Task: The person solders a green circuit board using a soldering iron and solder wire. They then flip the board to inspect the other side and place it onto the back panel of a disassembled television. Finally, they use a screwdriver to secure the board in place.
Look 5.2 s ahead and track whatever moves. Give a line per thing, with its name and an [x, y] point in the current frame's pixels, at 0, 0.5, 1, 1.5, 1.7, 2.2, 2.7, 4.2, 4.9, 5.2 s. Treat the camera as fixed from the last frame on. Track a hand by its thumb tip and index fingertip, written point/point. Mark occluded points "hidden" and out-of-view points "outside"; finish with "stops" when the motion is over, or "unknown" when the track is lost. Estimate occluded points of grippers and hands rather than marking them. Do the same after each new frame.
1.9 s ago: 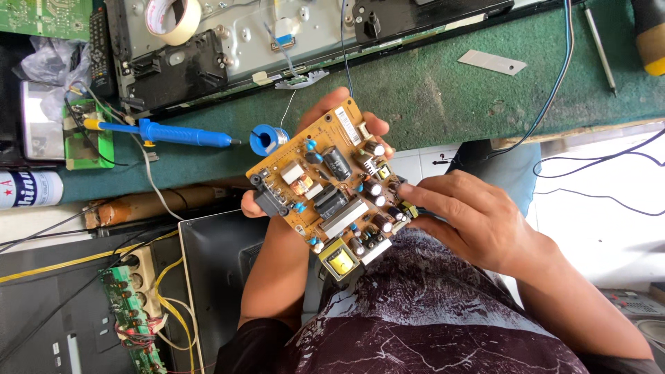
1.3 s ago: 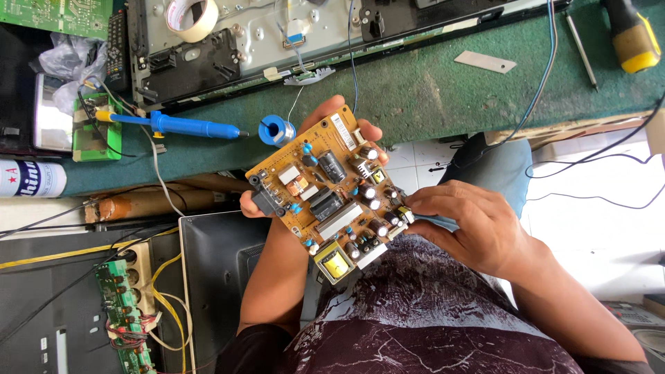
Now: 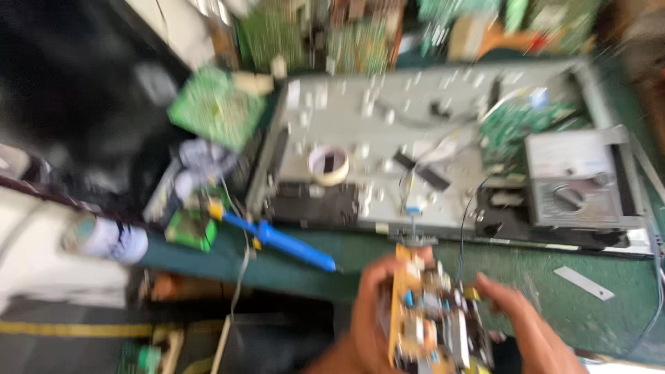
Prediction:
brown power supply circuit board: [431, 317] [495, 139] [335, 65] [331, 84] [332, 95] [312, 79] [319, 99] [324, 102] stops
left hand: [407, 366]/[405, 262] [314, 96]/[307, 80] [273, 91]/[269, 54] [284, 127]/[283, 105] [289, 132]/[291, 119] [276, 92]/[285, 91] [293, 134]/[291, 115] [298, 141]/[297, 128] stops
right hand: [467, 372]/[478, 275] [494, 197]/[503, 137] [361, 152]/[405, 24] [349, 137]/[379, 47] [352, 141]/[370, 65] [332, 91]/[343, 56] [342, 131]/[345, 72] [385, 108]/[380, 79] [366, 133]/[359, 111] [381, 135]/[374, 118]

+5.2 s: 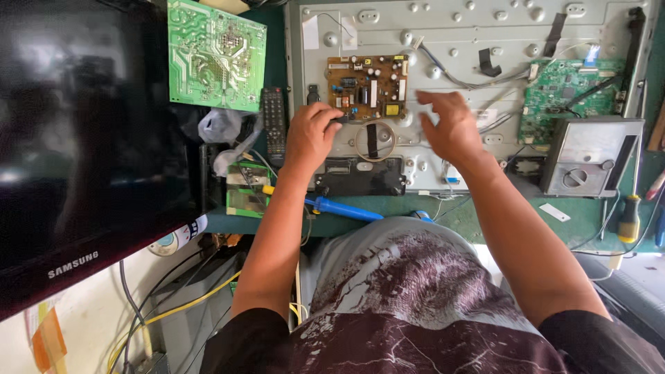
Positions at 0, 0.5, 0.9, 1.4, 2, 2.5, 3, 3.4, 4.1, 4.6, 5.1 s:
roll of masking tape: [374, 141] [373, 142] [356, 176] [357, 187] stops
long screwdriver with yellow and black handle: [632, 198] [632, 198] [632, 198] [632, 198] [632, 198] [632, 198] [632, 198] [632, 198] [632, 198] [630, 184] [622, 255]
left hand: [338, 123]/[340, 115] [362, 148]/[354, 136] [341, 169]/[342, 159] [354, 166]/[352, 159] [368, 138]/[388, 148] [344, 130]/[333, 117] [341, 126]/[335, 116] [340, 126]/[334, 115] [328, 165]/[339, 163] [401, 205]/[409, 199] [447, 209]/[448, 202]
right hand: [422, 117]/[417, 98] [401, 146]/[402, 134] [402, 147]/[400, 144] [407, 146]/[409, 142] [381, 163]/[374, 155] [389, 123]/[387, 103] [388, 121]/[388, 102] [389, 121]/[386, 100] [591, 220]/[589, 216] [619, 203]/[634, 196] [628, 264]/[631, 251]

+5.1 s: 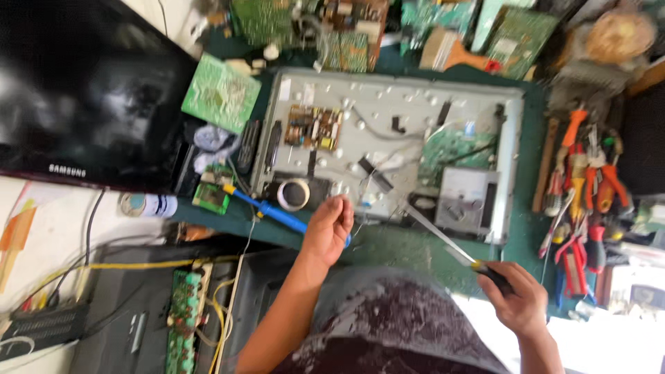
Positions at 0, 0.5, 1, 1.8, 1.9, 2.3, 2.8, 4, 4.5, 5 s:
long screwdriver with yellow and black handle: [476, 266] [386, 264] [366, 261] [367, 228] [354, 199] [346, 133] [294, 110] [267, 90] [269, 92] [250, 82]
left hand: [340, 201]/[344, 199] [290, 193]/[293, 188] [279, 186]/[283, 186] [281, 180]/[280, 180] [280, 175]/[280, 178] [280, 145]/[279, 165] [288, 155]/[289, 138] [270, 171]/[277, 158] [273, 169]/[281, 163] [268, 167]/[274, 162]
right hand: [482, 276]/[485, 265] [390, 274]/[397, 263] [369, 271]/[377, 260] [379, 239]/[388, 219] [373, 216]/[387, 199] [318, 135]/[318, 132] [270, 116]/[270, 113] [249, 105]/[251, 100] [249, 109]/[271, 118] [236, 96]/[252, 89]

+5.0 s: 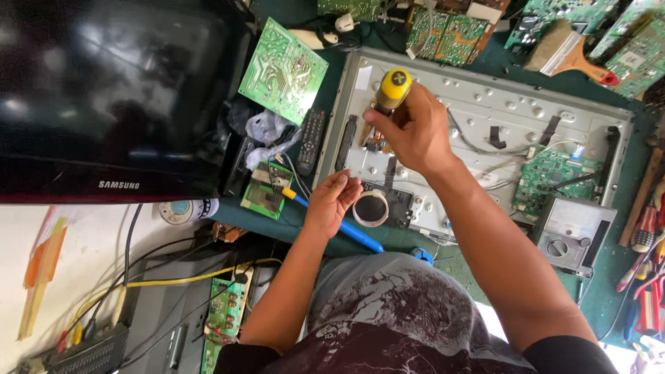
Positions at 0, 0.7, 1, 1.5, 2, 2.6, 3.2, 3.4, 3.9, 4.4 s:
long screwdriver with yellow and black handle: [389, 98] [434, 112] [538, 196] [543, 223] [533, 197] [532, 83] [496, 64] stops
left hand: [345, 179]/[349, 173] [340, 178]/[343, 175] [353, 175]/[362, 175] [372, 176]/[377, 174] [373, 173]/[377, 177] [374, 181]/[384, 178] [403, 161]/[407, 156] [411, 162]/[416, 145] stops
right hand: [367, 113]/[387, 106] [408, 128]/[426, 111] [547, 199]/[550, 188] [547, 232]/[560, 217] [477, 192]/[488, 191] [494, 91]/[500, 89] [474, 78]/[482, 75] [470, 79]/[476, 74] [473, 76]/[473, 71] [465, 78]/[482, 65]

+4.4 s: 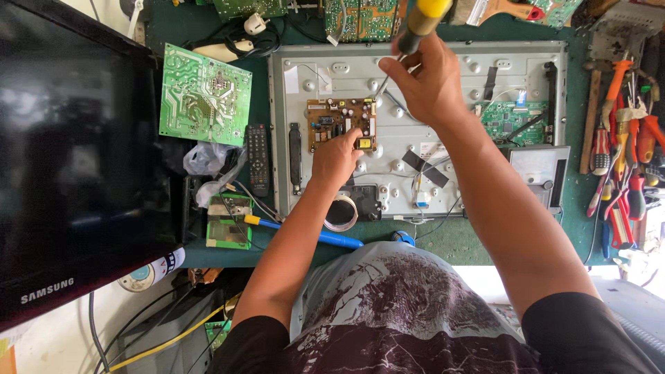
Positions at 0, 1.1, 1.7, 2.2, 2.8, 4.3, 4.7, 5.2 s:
long screwdriver with yellow and black handle: [412, 37] [417, 48] [405, 41] [479, 64] [520, 207] [467, 136] [447, 133] [438, 138]
left hand: [360, 152]/[359, 136] [365, 157]/[356, 137] [325, 187]/[337, 182] [321, 199]/[327, 195] [335, 196]/[339, 192] [323, 200]/[326, 184] [323, 199]/[326, 184] [322, 195]/[327, 192]
right hand: [386, 63]/[398, 46] [389, 64]/[403, 66] [396, 59]/[399, 45] [447, 73]/[461, 55] [530, 214]/[526, 197] [423, 143]/[428, 137] [408, 142]/[412, 138] [391, 140]/[399, 134]

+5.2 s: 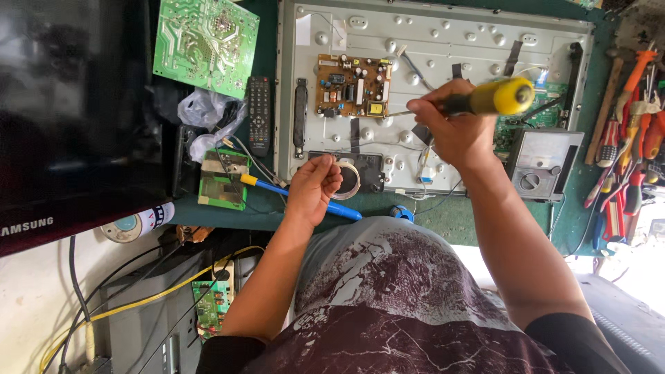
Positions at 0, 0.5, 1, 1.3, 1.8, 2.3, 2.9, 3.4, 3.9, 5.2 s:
long screwdriver with yellow and black handle: [464, 103] [462, 97] [459, 93] [460, 91] [457, 101] [507, 128] [483, 127] [450, 126] [404, 10] outside
left hand: [327, 160]/[332, 158] [332, 162]/[337, 154] [333, 162]/[338, 155] [334, 162]/[338, 154] [335, 162]/[337, 149] [319, 150]/[325, 145] [308, 141]/[316, 133] [303, 134]/[310, 130] [319, 142]/[328, 141] [311, 146]/[318, 148]
right hand: [413, 102]/[422, 96] [416, 101]/[424, 96] [431, 102]/[436, 86] [430, 102]/[428, 83] [430, 110]/[440, 94] [502, 127]/[511, 111] [487, 129]/[488, 115] [426, 154]/[446, 114] [361, 36]/[360, 31] [312, 28]/[316, 24]

